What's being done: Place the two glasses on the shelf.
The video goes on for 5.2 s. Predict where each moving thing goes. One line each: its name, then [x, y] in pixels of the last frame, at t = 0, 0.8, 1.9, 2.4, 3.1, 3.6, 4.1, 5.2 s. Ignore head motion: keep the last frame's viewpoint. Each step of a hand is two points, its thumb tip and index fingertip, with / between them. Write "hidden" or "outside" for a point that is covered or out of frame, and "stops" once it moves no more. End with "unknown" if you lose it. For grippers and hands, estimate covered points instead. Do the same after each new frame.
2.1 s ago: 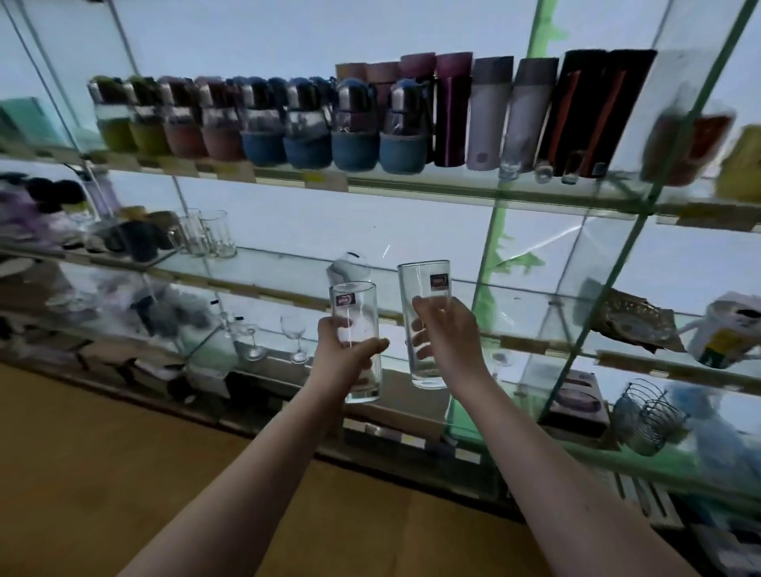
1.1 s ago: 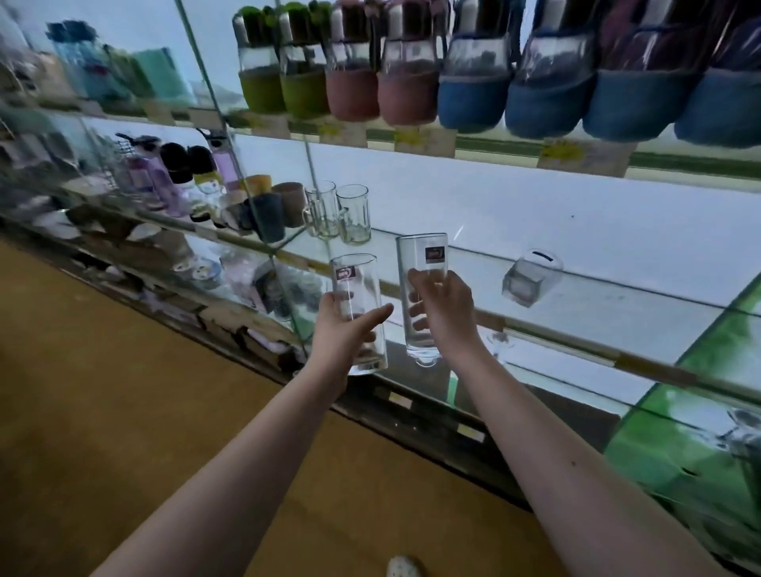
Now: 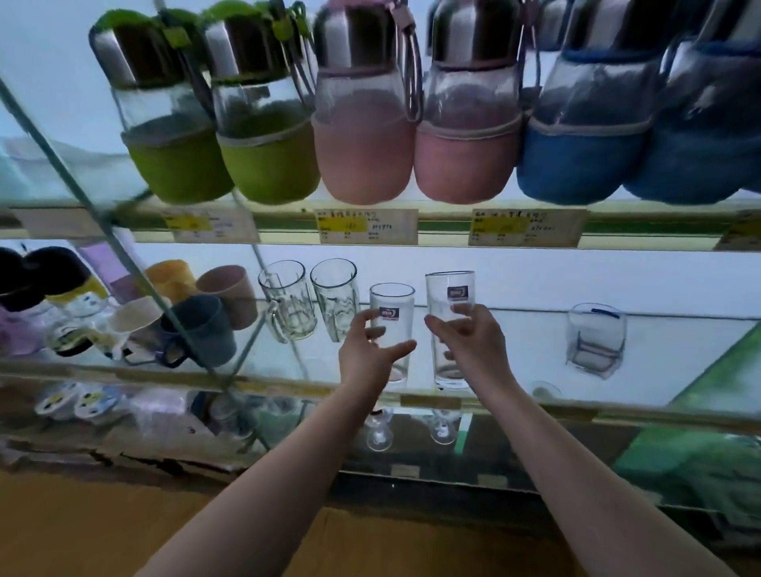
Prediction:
tall clear glass with red label: [391, 331] [390, 298] [389, 296] [389, 296] [389, 299] [389, 299] [389, 299] hidden
tall clear glass with red label: [452, 326] [479, 323] [439, 309] [437, 300] [437, 299] [437, 303] [437, 303] hidden
left hand: [416, 340]/[382, 314] [412, 315]/[383, 290] [401, 324]/[371, 306] [401, 325]/[382, 308] [398, 337]/[367, 314] [420, 330]/[401, 314] outside outside
right hand: [427, 314]/[450, 304] [455, 325]/[481, 311] [418, 318]/[447, 294] [415, 310]/[447, 288] [412, 316]/[460, 292] [470, 321]/[500, 304] outside outside

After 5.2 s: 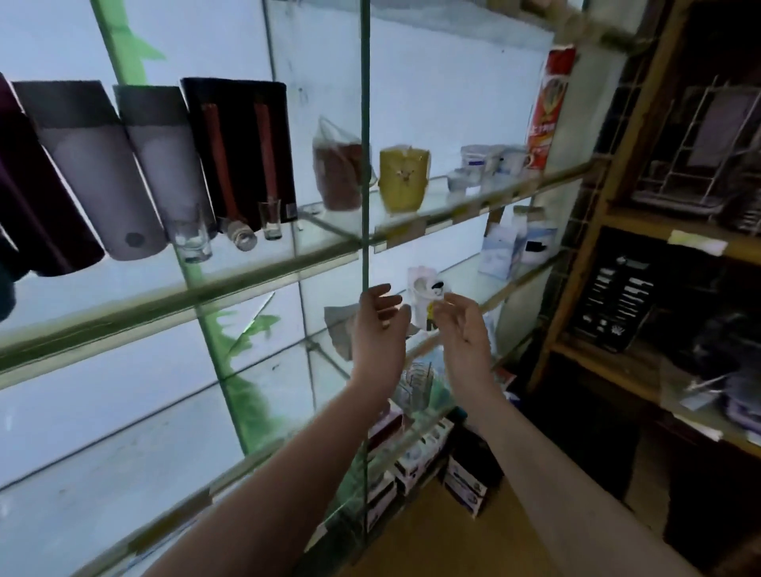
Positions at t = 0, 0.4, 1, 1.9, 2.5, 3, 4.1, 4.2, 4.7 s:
short round glass with blue label: [458, 182] [458, 182] [458, 182] [461, 173] [485, 150] [443, 171] [292, 385] [287, 390] [178, 440]
left hand: [404, 305]/[395, 287] [445, 230]/[438, 214] [484, 148]/[469, 130] [478, 155]/[462, 131] [490, 139]/[471, 116] [424, 167]/[409, 136] [269, 392]/[249, 385] [262, 400]/[243, 392] [122, 459]/[95, 448]
right hand: [435, 308]/[438, 297] [466, 240]/[469, 231] [488, 152]/[502, 142] [457, 170]/[472, 155] [478, 139]/[492, 124] [425, 160]/[447, 139] [274, 398]/[286, 351] [269, 402]/[281, 356] [128, 461]/[172, 405]

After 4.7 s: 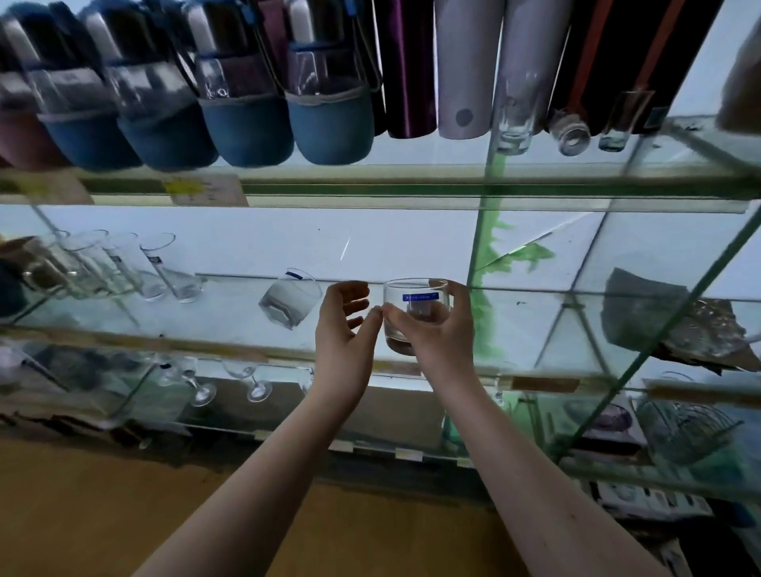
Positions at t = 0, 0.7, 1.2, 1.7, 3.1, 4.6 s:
short round glass with blue label: [416, 315] [325, 307] [328, 306] [301, 311] [258, 284] [262, 282]
short square-based glass with blue label: [290, 299] [296, 293] [293, 285] [250, 294] [238, 279] [238, 282]
left hand: [378, 304]/[367, 284] [307, 304]/[273, 283] [303, 293]/[274, 275] [267, 311]/[232, 285] [246, 293]/[214, 279] [226, 293]/[213, 281]
right hand: [381, 308]/[425, 285] [306, 294]/[347, 287] [306, 290]/[353, 281] [272, 298]/[323, 282] [242, 290]/[281, 267] [245, 290]/[296, 269]

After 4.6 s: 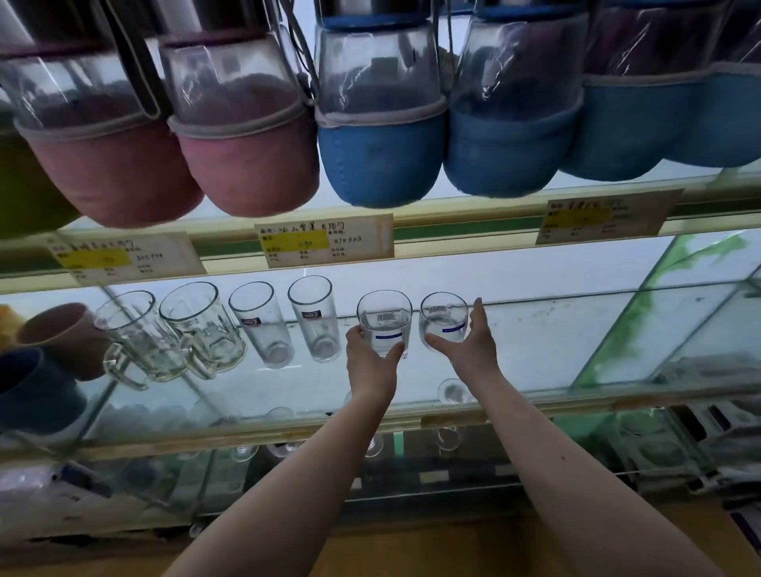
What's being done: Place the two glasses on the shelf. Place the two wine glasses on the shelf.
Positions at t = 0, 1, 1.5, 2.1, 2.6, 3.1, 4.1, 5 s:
left hand: [400, 342]/[364, 327] [376, 555]/[345, 503] outside unknown
right hand: [426, 335]/[475, 298] [445, 528]/[452, 457] outside/[169, 553] unknown

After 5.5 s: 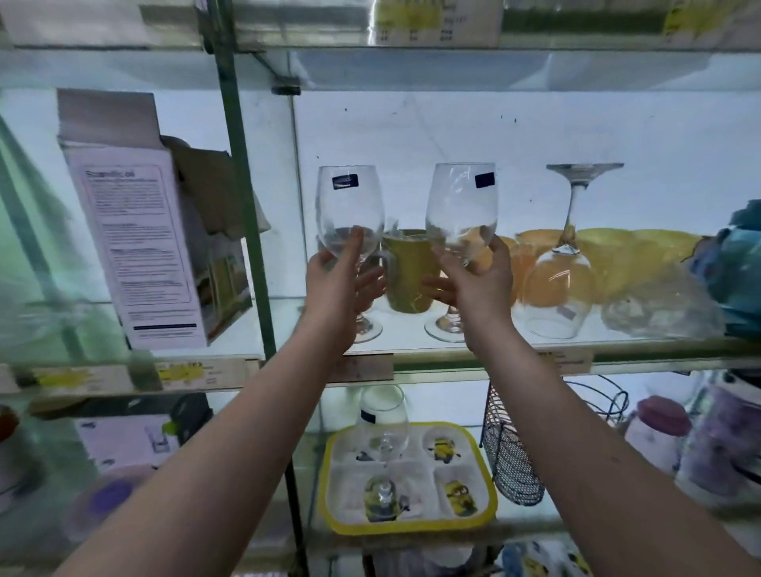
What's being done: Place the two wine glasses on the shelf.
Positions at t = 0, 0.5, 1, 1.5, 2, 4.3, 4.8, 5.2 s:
wine glass with dark label: [351, 236] [356, 231] [410, 184] outside outside outside outside outside
wine glass with dark label: [461, 233] [461, 229] [551, 177] outside hidden outside outside outside
left hand: [360, 227]/[362, 242] [361, 237]/[350, 239] [420, 198]/[398, 199] outside unknown
right hand: [433, 247]/[473, 229] [427, 255]/[481, 221] [500, 222]/[571, 173] outside unknown

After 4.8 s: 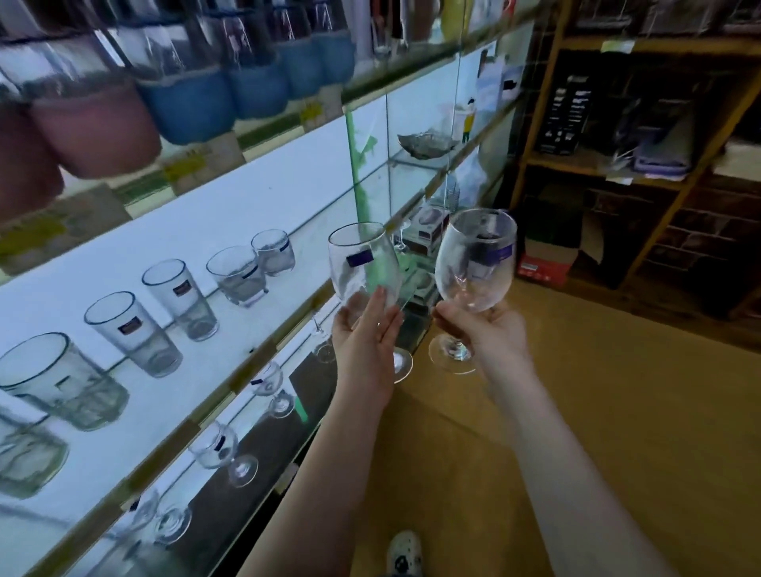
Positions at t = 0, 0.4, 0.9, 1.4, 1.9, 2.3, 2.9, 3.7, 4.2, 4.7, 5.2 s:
wine glass with dark label: [366, 285] [370, 201] [376, 173] [381, 164] [358, 168] [321, 185] [312, 186] [304, 193] [291, 190] [299, 185] [299, 185]
wine glass with dark label: [472, 276] [440, 202] [421, 164] [408, 155] [388, 158] [366, 164] [348, 170] [354, 166] [356, 166] [355, 166] [334, 162]
left hand: [389, 292]/[371, 291] [386, 211]/[364, 219] [389, 179]/[364, 192] [396, 166]/[370, 181] [376, 171]/[346, 184] [336, 186]/[315, 197] [328, 191]/[304, 197] [352, 228]/[326, 231] [344, 226]/[315, 228] [366, 214]/[351, 214] [364, 216]/[347, 209]
right hand: [438, 308]/[449, 292] [411, 228]/[424, 211] [401, 180]/[411, 173] [400, 175]/[405, 162] [382, 177]/[384, 167] [359, 183]/[363, 172] [339, 190]/[345, 179] [347, 187]/[353, 174] [349, 187]/[354, 175] [348, 186]/[353, 176] [328, 179]/[333, 170]

